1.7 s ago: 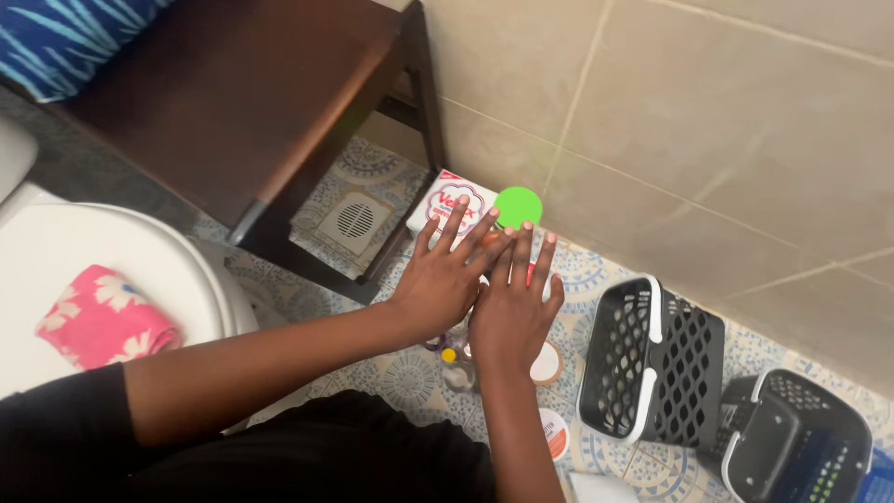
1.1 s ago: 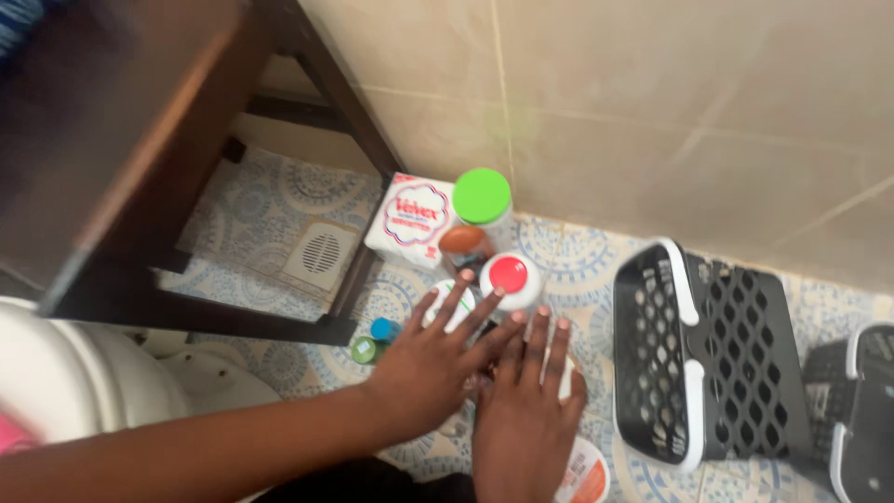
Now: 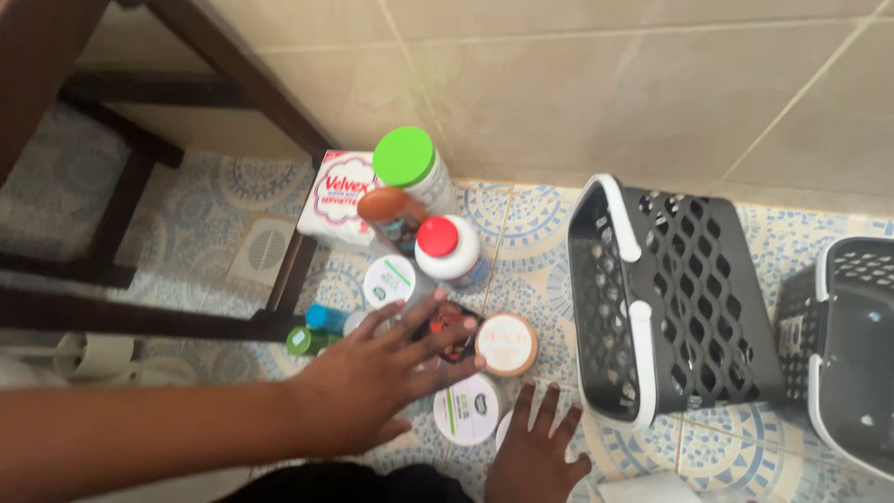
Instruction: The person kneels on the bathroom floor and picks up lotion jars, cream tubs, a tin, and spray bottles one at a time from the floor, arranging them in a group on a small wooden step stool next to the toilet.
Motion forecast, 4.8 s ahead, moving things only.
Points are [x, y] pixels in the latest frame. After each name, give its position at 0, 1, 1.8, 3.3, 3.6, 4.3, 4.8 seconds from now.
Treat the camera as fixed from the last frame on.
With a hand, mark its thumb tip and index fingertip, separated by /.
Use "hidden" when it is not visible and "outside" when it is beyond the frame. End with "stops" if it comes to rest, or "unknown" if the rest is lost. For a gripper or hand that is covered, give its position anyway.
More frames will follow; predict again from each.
cocoa butter body cream tub: [507, 433] [515, 380] [362, 325] [314, 294] [326, 287] [323, 280] [361, 351]
left hand: [409, 431]/[486, 358] [400, 359]/[402, 280] [352, 278]/[372, 215] [319, 358]/[300, 197] [260, 210]/[327, 203] [259, 183]/[350, 220] [318, 272]/[381, 291]
right hand: [495, 459]/[534, 382] [459, 392]/[577, 336] [490, 300]/[468, 242] [457, 237]/[430, 209] [458, 257]/[417, 210] [499, 276]/[489, 265] [435, 401]/[479, 357]

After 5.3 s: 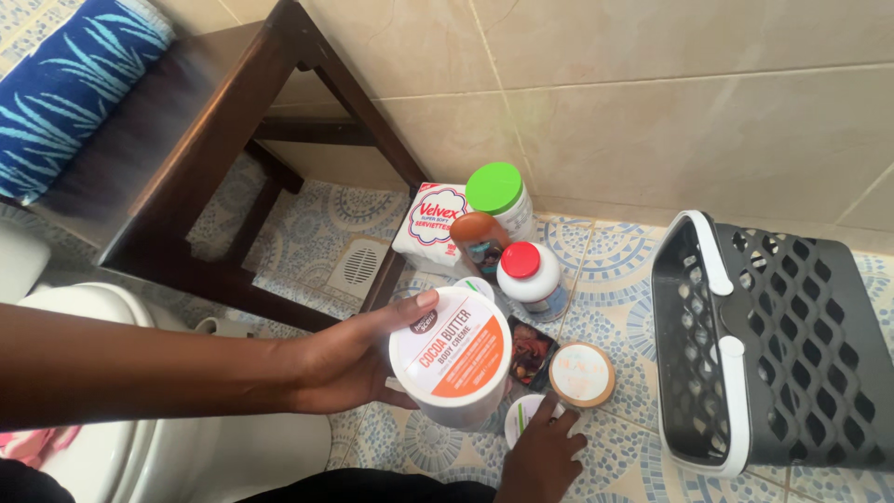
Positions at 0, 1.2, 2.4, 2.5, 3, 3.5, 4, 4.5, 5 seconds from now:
cocoa butter body cream tub: [453, 356] [405, 229] [397, 174] [397, 167] [427, 135] [439, 137] [440, 142] [369, 93] [276, 82]
olive oil body cream tub: [528, 421] [504, 294] [469, 258] [476, 262] [495, 280] [479, 266] [493, 276] [422, 220] [165, 144]
left hand: [426, 293]/[462, 316] [351, 190]/[430, 230] [346, 158]/[412, 199] [345, 149]/[407, 184] [371, 114]/[424, 129] [381, 116]/[438, 147] [373, 123]/[428, 150] [303, 69]/[383, 134] [216, 60]/[310, 99]
right hand: [523, 445]/[559, 392] [604, 303]/[553, 247] [565, 248]/[523, 228] [584, 247]/[520, 222] [650, 288]/[545, 226] [608, 284]/[531, 229] [660, 281]/[556, 231] [567, 197]/[496, 167] [177, 174]/[310, 129]

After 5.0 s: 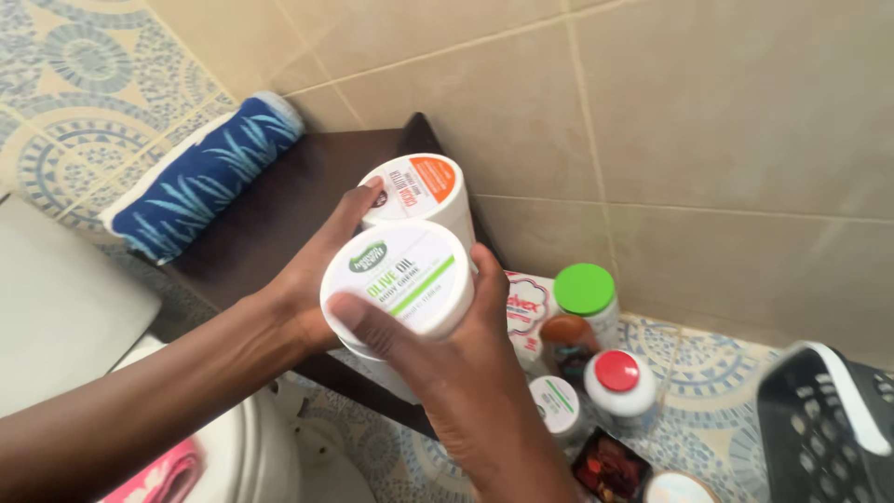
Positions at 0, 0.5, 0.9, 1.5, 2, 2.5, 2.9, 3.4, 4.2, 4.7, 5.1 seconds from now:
cocoa butter body cream tub: [419, 200] [355, 167] [327, 199] [329, 180] [323, 177] [335, 179] [315, 174] [327, 177] [328, 157] [329, 156] [315, 146]
olive oil body cream tub: [397, 298] [314, 221] [305, 176] [251, 217] [256, 227] stops
left hand: [377, 183]/[442, 213] [287, 150]/[376, 186] [274, 153]/[336, 202] [294, 146]/[339, 190] [287, 138]/[331, 179] [299, 141]/[319, 164] [326, 195]/[270, 158] [333, 169]/[291, 144] [333, 136]/[331, 116] [339, 106]/[317, 125] [309, 153]/[333, 102]
right hand: [366, 300]/[446, 244] [295, 305]/[389, 195] [297, 241]/[369, 155] [244, 271]/[305, 194] [248, 283]/[311, 205] [243, 279]/[304, 203] [248, 282]/[310, 203] [293, 302]/[317, 232] [300, 302]/[320, 262] stops

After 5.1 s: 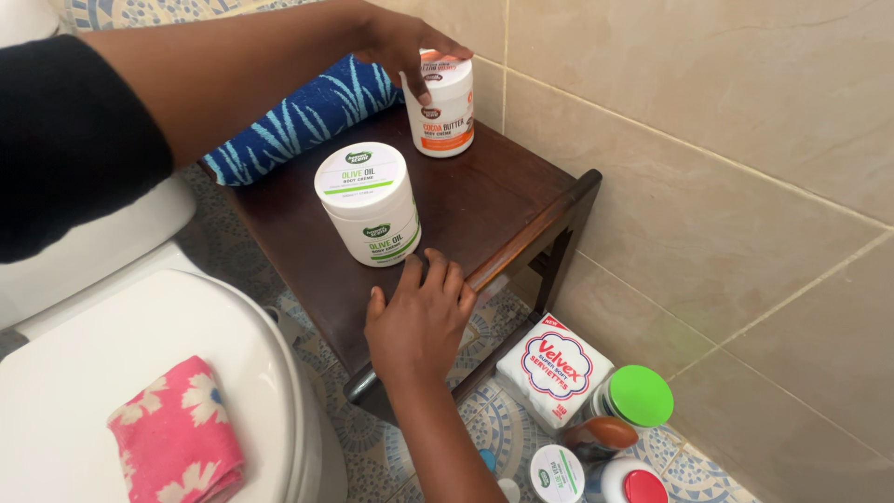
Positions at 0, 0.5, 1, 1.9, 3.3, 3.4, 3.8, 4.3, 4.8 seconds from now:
cocoa butter body cream tub: [440, 103] [435, 87] [425, 78] [438, 77] [439, 66] stops
left hand: [429, 107]/[476, 53] [442, 94]/[465, 32] [450, 85]/[450, 25] [477, 56]/[452, 20] [423, 201]/[392, 134] [420, 200]/[390, 135] [432, 212]/[391, 129] [518, 445]/[539, 366] outside/[595, 488]
right hand: [378, 293]/[413, 259] [379, 291]/[414, 257] [376, 290]/[412, 258] [377, 295]/[414, 256] [378, 297]/[416, 259] [376, 297]/[415, 260] [387, 293]/[427, 252] [515, 436]/[574, 395] outside

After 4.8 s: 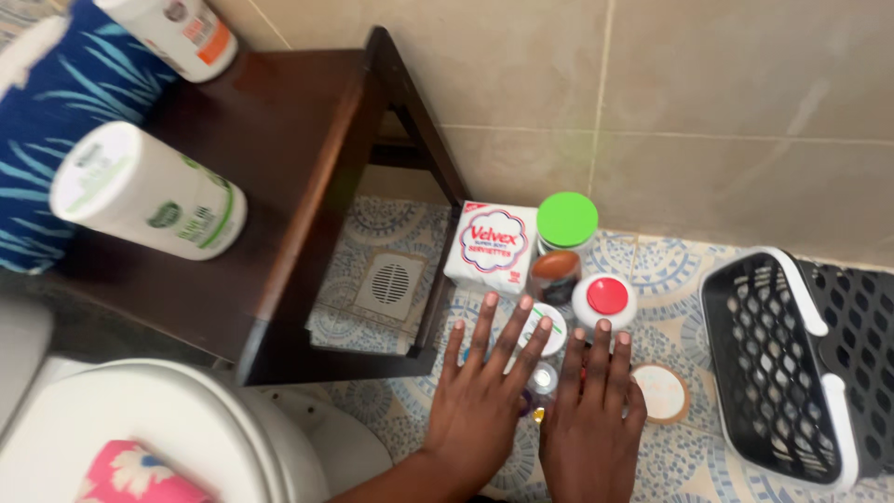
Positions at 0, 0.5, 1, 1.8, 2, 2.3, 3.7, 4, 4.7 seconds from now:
left hand: [521, 401]/[544, 325] [500, 466]/[554, 356] [503, 493]/[576, 375] [513, 489]/[561, 383] [539, 473]/[573, 405] [562, 478]/[581, 422] [570, 468]/[594, 377] [563, 380]/[556, 301] [574, 249]/[563, 177]
right hand: [551, 393]/[581, 336] [605, 425]/[620, 367] [606, 428]/[620, 371] [578, 429]/[588, 376] [586, 442]/[596, 396] [594, 449]/[607, 406] [592, 439]/[613, 363] [603, 401]/[620, 337] [643, 382]/[660, 322]

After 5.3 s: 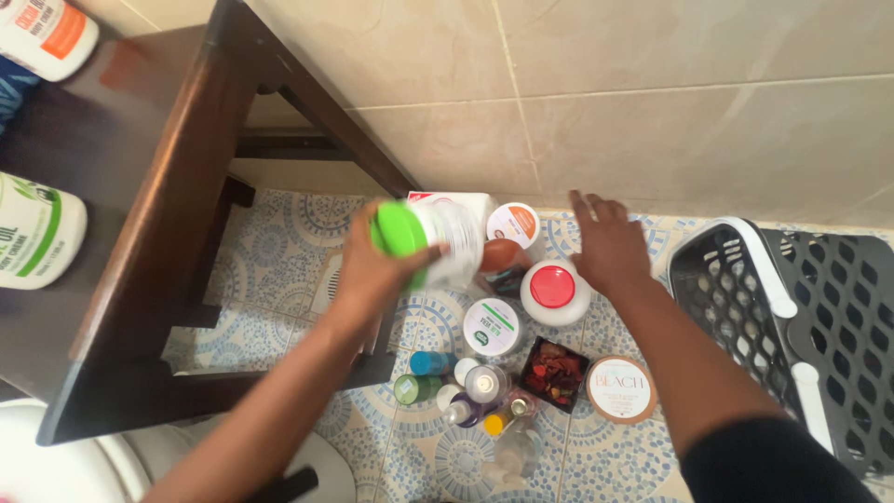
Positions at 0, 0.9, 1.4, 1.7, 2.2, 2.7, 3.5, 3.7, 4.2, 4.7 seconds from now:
white jar with green lid: [423, 243] [489, 322] [478, 323] [465, 335] stops
vanilla body cream tub: [514, 228] [521, 229] [572, 194] [544, 233] [404, 289] [388, 312] [296, 321] [276, 306] outside [3, 69]
left hand: [442, 254]/[391, 212] [491, 360]/[466, 284] [496, 312]/[440, 248] [427, 217]/[429, 198] [347, 253]/[398, 231] [339, 284]/[388, 256] [242, 298]/[286, 260] [210, 274]/[298, 262] outside/[98, 135] outside
right hand: [573, 261]/[575, 193] [541, 259]/[519, 199] [553, 239]/[605, 145] [501, 289]/[601, 162] [342, 329]/[464, 198] [466, 240]/[444, 222] [460, 244]/[388, 229] [428, 221]/[369, 215] [84, 287]/[133, 60] [67, 171]/[89, 33]

